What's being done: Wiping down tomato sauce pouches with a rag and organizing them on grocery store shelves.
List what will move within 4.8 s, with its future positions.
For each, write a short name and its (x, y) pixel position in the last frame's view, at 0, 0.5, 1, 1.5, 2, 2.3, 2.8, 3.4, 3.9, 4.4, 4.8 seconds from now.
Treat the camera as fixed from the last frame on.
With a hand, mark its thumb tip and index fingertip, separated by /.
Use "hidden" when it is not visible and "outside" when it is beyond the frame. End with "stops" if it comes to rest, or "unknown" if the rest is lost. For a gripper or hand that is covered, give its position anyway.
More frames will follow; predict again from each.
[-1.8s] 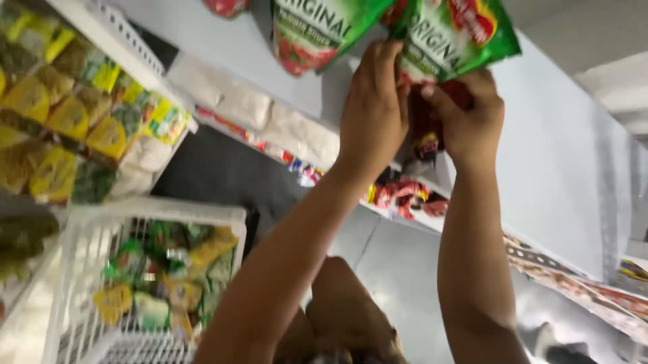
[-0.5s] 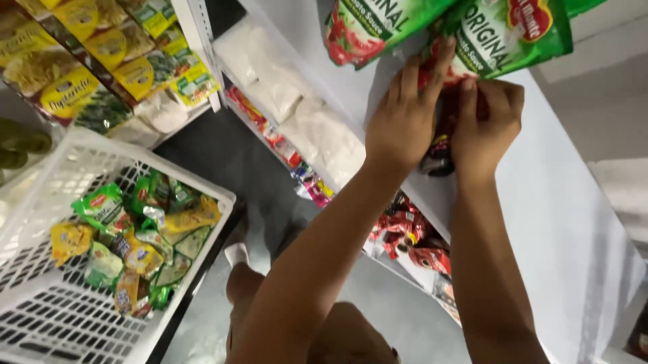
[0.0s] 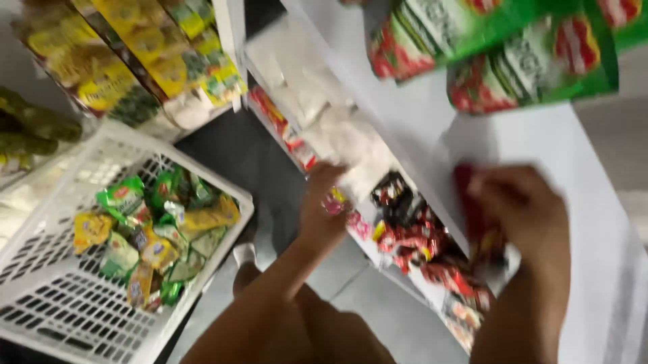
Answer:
dark red rag: (480, 217) (255, 216) (258, 197) (254, 197) (225, 228) (245, 240) (240, 235) (241, 215) (261, 196) (238, 211) (260, 216)
long yellow pouch: (211, 215) (211, 215) (211, 215) (211, 215) (194, 205) (189, 223) stops
left hand: (343, 204)/(347, 169) (215, 243)/(185, 231) (226, 183)/(204, 177) (200, 191)/(171, 183) (198, 231)/(184, 215) (213, 196)/(205, 180) (228, 198)/(213, 175) (232, 194)/(226, 184) (186, 212)/(178, 214) (226, 223)/(210, 213) (235, 248)/(231, 252)
right hand: (482, 193)/(485, 180) (240, 214)/(236, 196) (240, 194)/(240, 167) (246, 191)/(241, 172) (221, 233)/(206, 223) (227, 238)/(232, 229) (237, 234)/(234, 229) (238, 218)/(228, 199) (254, 187)/(252, 171) (229, 207)/(224, 195) (241, 213)/(241, 203)

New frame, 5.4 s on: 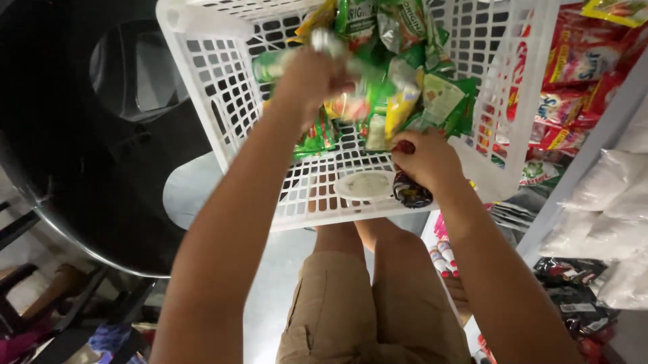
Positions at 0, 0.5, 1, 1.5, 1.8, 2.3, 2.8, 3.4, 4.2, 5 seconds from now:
dark red rag: (408, 177) (396, 185) (417, 166) outside outside hidden hidden outside hidden hidden
small green tomato sauce pouch: (314, 136) (314, 136) (326, 151) outside hidden outside hidden outside outside hidden
left hand: (354, 87)/(343, 73) (312, 26)/(318, 41) (323, 169)/(303, 127) (541, 340)/(544, 281) unknown
right hand: (395, 156)/(397, 143) (384, 165)/(386, 153) (420, 141)/(416, 128) outside outside unknown

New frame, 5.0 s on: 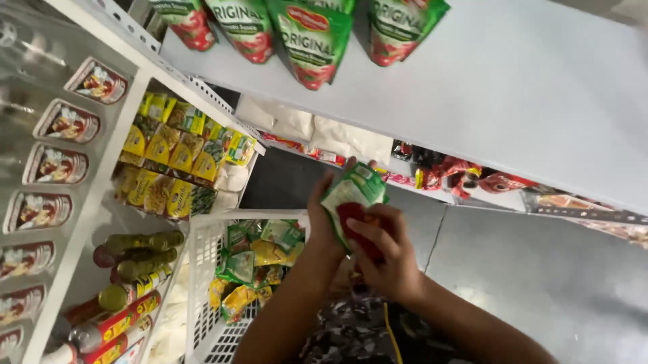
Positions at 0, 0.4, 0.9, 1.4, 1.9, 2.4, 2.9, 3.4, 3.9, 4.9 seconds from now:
dark red rag: (361, 227) (409, 237) (499, 260) (483, 313) (519, 334) (498, 336) (453, 332) (488, 284) (479, 261) (419, 236)
small green tomato sauce pouch: (353, 197) (405, 213) (449, 273) (464, 268) (487, 290) (481, 291) (415, 297) (446, 262) (418, 258) (436, 184)
left hand: (330, 176)/(354, 160) (382, 201)/(407, 203) (447, 229)/(467, 236) (454, 263)/(471, 237) (483, 283)/(490, 249) (465, 278)/(488, 257) (406, 268)/(411, 257) (409, 267)/(426, 249) (371, 253)/(403, 243) (370, 188)/(416, 183)
right hand: (351, 243)/(353, 222) (395, 257)/(395, 240) (488, 260)/(492, 243) (475, 324)/(483, 312) (506, 344)/(519, 318) (481, 363)/(477, 351) (437, 359)/(441, 310) (489, 290)/(480, 242) (461, 272)/(468, 239) (415, 244)/(406, 227)

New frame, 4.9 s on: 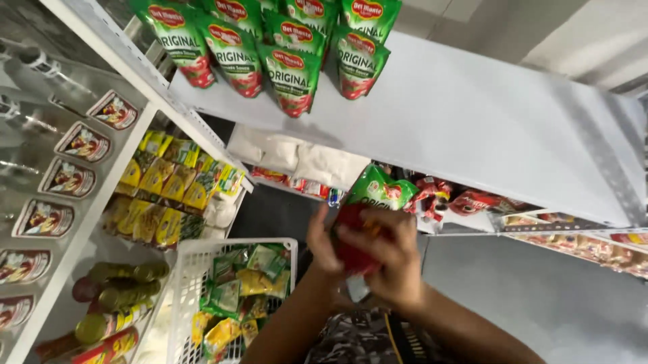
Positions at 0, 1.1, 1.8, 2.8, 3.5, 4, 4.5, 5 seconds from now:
dark red rag: (356, 241) (352, 231) (401, 213) (414, 249) (395, 266) (422, 232) (371, 231) (350, 239)
small green tomato sauce pouch: (377, 200) (398, 194) (390, 216) (408, 205) (397, 205) (385, 228) (376, 186) (364, 200)
left hand: (321, 206)/(360, 200) (332, 207)/(364, 195) (359, 199)/(392, 200) (360, 214)/(406, 206) (332, 219)/(387, 216) (354, 221)/(387, 201) (341, 218)/(368, 211) (316, 207)/(352, 206)
right hand: (355, 250)/(343, 231) (353, 250)/(339, 228) (382, 224)/(387, 211) (401, 271)/(397, 257) (388, 299)/(384, 289) (415, 239)/(413, 223) (362, 238)/(359, 231) (348, 263)/(332, 243)

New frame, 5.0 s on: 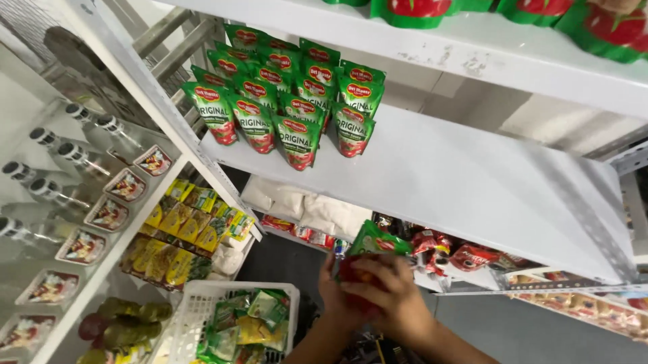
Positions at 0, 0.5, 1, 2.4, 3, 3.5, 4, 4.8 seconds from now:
dark red rag: (362, 280) (392, 261) (361, 272) (427, 307) (474, 193) (462, 194) (424, 156) (418, 137)
small green tomato sauce pouch: (375, 248) (367, 281) (379, 240) (388, 265) (426, 170) (411, 162) (391, 129) (385, 115)
left hand: (330, 253)/(364, 252) (338, 259)/(381, 261) (341, 251)/(358, 252) (381, 271)/(381, 228) (414, 171)/(414, 156) (418, 184)/(390, 151) (400, 142)/(367, 125) (394, 135)/(372, 124)
right hand: (361, 304)/(346, 283) (396, 279)/(381, 251) (357, 281)/(347, 265) (416, 259)/(406, 255) (449, 173)/(458, 159) (445, 165)/(452, 163) (415, 135)/(419, 129) (409, 115)/(415, 111)

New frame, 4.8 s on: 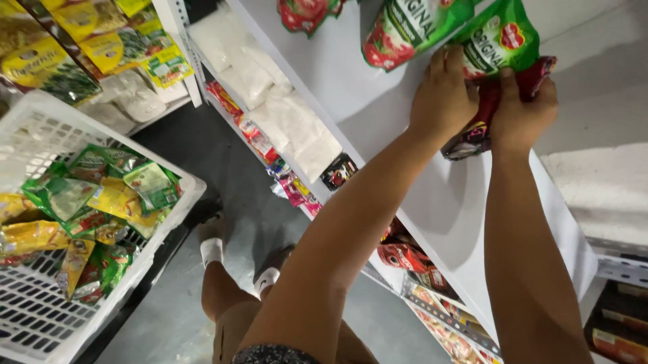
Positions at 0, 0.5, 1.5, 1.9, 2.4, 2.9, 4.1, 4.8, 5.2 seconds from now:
dark red rag: (491, 111) (489, 103) (488, 137) (285, 218) (126, 230) (116, 214) (61, 214) (114, 208) (93, 271)
small green tomato sauce pouch: (494, 45) (487, 32) (411, 28) stops
small green tomato sauce pouch: hidden hidden hidden hidden (67, 193) (67, 193) (49, 196) (83, 199) (82, 264)
left hand: (466, 85)/(456, 48) (449, 110)/(454, 68) (456, 95)/(443, 79) (268, 203)/(272, 186) (90, 234)/(95, 229) (102, 225)/(107, 211) (58, 223)/(41, 214) (72, 217)/(91, 196) (63, 237)/(117, 201)
right hand: (509, 74)/(522, 75) (510, 71)/(521, 72) (514, 113)/(509, 125) (279, 194)/(302, 167) (133, 205)/(143, 202) (125, 205)/(123, 186) (64, 233)/(53, 195) (107, 224)/(121, 187) (77, 294)/(86, 234)

